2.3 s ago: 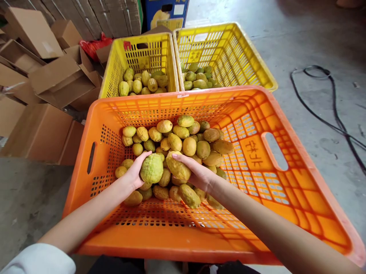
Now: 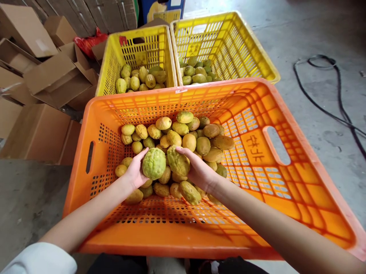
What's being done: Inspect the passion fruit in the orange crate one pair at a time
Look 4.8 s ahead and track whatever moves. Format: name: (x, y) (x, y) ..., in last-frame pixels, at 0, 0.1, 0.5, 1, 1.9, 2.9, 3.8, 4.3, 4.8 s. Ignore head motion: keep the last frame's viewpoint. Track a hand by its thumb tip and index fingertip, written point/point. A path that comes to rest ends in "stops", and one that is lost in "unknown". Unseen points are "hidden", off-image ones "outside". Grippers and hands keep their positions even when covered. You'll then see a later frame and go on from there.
left hand: (150, 149)/(157, 150) (148, 148)/(156, 151) (157, 152)/(158, 150) (150, 150)/(157, 152) (154, 151)/(159, 153) (146, 144)/(152, 147) (153, 147)/(157, 147) (150, 146)/(155, 149) (153, 148)/(156, 152)

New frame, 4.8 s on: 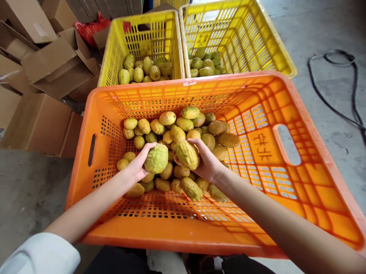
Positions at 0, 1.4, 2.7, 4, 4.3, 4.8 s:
left hand: (156, 142)/(160, 147) (150, 145)/(157, 145) (153, 141)/(159, 145) stops
right hand: (187, 140)/(178, 142) (184, 142)/(175, 145) (186, 141)/(176, 148) (178, 144)/(172, 146) (181, 141)/(174, 143) (180, 141)/(174, 143)

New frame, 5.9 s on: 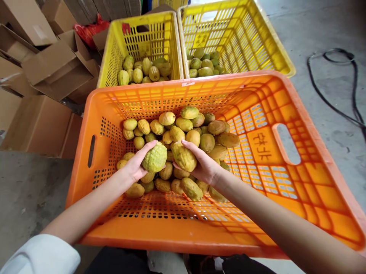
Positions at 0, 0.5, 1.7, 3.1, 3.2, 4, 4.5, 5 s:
right hand: (179, 142)/(176, 142) (185, 141)/(176, 146) (189, 140)/(178, 141) (177, 143)/(175, 145) (176, 146)/(176, 145) (185, 141)/(172, 143) (178, 142)/(172, 145) (180, 142)/(171, 145)

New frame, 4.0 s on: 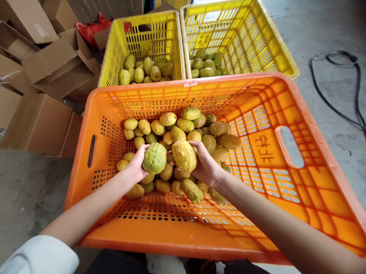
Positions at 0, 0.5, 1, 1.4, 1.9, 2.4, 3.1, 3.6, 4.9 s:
round bumpy green fruit: (154, 158) (155, 160) (155, 158) (155, 158) (154, 159) (153, 158) (154, 161) (153, 159) (141, 82)
wrinkled oval yellow fruit: (184, 156) (184, 158) (182, 159) (184, 157) (185, 159) (184, 158) (197, 146) hidden hidden
left hand: (150, 144)/(158, 146) (158, 144)/(160, 147) (152, 142)/(158, 146) (151, 144)/(159, 146) (157, 146)/(160, 148) (151, 144)/(157, 147) (150, 147)/(154, 151) (147, 145)/(154, 150) (164, 167)/(161, 161)
right hand: (187, 142)/(173, 144) (179, 144)/(174, 146) (182, 143)/(173, 146) (184, 140)/(175, 144) (179, 146)/(177, 149) (184, 144)/(177, 145) (202, 141)/(193, 136) unknown

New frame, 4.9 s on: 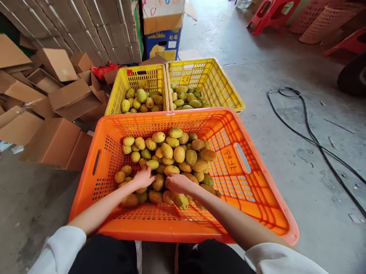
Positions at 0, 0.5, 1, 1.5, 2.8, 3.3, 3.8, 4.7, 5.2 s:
large pale yellow fruit: hidden hidden hidden hidden (121, 156) (131, 160) (135, 165) (141, 165) (144, 163)
ridged yellow-green fruit: (176, 132) (176, 132) (176, 132) (176, 132) (176, 132) (176, 132) (175, 138) (163, 161) (165, 162)
left hand: (157, 178)/(154, 173) (151, 195)/(157, 180) (153, 169)/(154, 173) (161, 195)/(164, 183) (115, 148)/(121, 147) (129, 154)/(134, 152) (137, 160)/(139, 159) (142, 159)/(144, 157) (141, 154)/(145, 156)
right hand: (168, 184)/(167, 185) (171, 191)/(168, 187) (172, 197)/(169, 194) (170, 197)/(166, 190) (170, 192)/(165, 189) unknown

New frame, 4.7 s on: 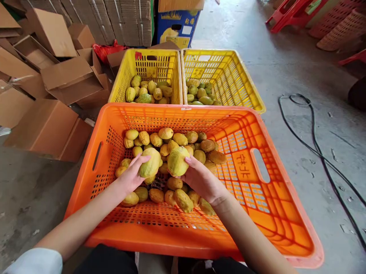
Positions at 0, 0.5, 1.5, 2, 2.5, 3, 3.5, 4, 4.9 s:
large pale yellow fruit: (149, 163) (152, 161) (153, 167) (152, 169) stops
ridged yellow-green fruit: (178, 161) (179, 163) (182, 164) (180, 170) (180, 168) (181, 168) (179, 169) stops
left hand: (151, 156)/(152, 154) (149, 150)/(153, 153) (151, 155)/(160, 158) (152, 154)/(158, 157) (149, 157)/(160, 160) (155, 157)/(156, 160) (150, 156)/(159, 159) (159, 161)/(159, 161) (152, 156)/(160, 157)
right hand: (183, 157)/(175, 153) (180, 155)/(177, 155) (176, 156)/(178, 156) (178, 153)/(176, 161) (181, 150)/(174, 157) (178, 155)/(175, 160) (179, 156)/(175, 159) (176, 156)/(176, 159) (177, 157)/(173, 159)

